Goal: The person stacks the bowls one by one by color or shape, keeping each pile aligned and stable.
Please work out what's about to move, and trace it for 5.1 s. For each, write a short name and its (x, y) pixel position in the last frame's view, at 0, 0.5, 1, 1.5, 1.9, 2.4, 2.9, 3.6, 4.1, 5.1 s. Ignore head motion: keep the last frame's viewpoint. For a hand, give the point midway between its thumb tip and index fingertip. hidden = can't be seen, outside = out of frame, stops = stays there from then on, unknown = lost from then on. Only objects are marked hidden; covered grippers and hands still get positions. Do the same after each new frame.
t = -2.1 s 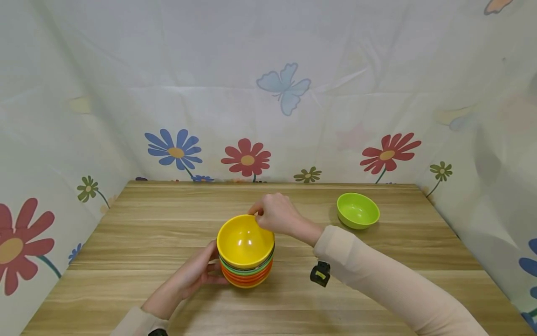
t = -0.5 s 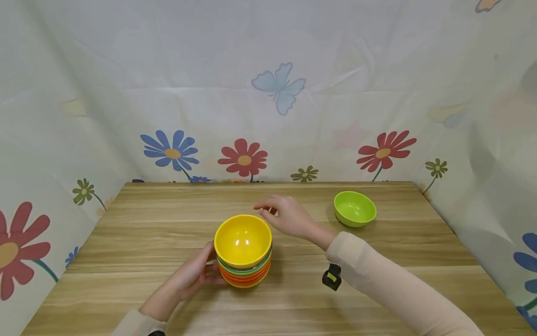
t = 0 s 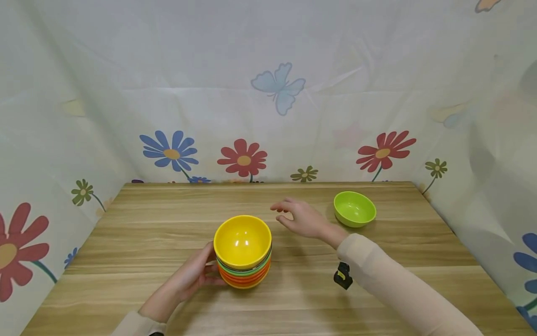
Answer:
right hand: (278, 212) (302, 205) (327, 202) (345, 200) (356, 198) (366, 198) (371, 202) stops

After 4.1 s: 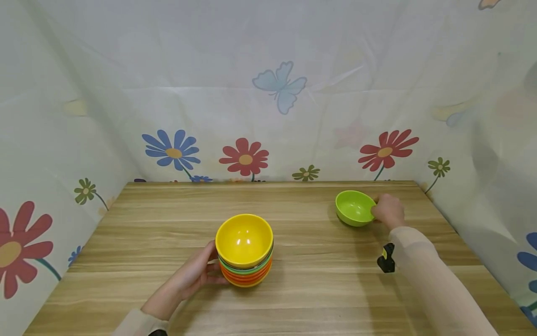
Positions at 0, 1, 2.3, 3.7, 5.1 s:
lime green plastic bowl: (356, 208) (355, 209) (348, 210) (316, 205) (293, 200)
right hand: (376, 206) (375, 205) (364, 198) (329, 189) (305, 180)

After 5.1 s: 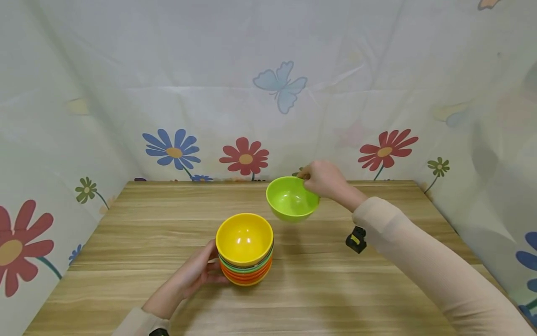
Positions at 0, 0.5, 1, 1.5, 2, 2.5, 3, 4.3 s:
lime green plastic bowl: (293, 199) (282, 202) (274, 203) (261, 210) (249, 222) (245, 231) stops
right hand: (305, 179) (295, 181) (286, 180) (274, 186) (263, 195) (260, 203) (259, 205) (258, 207)

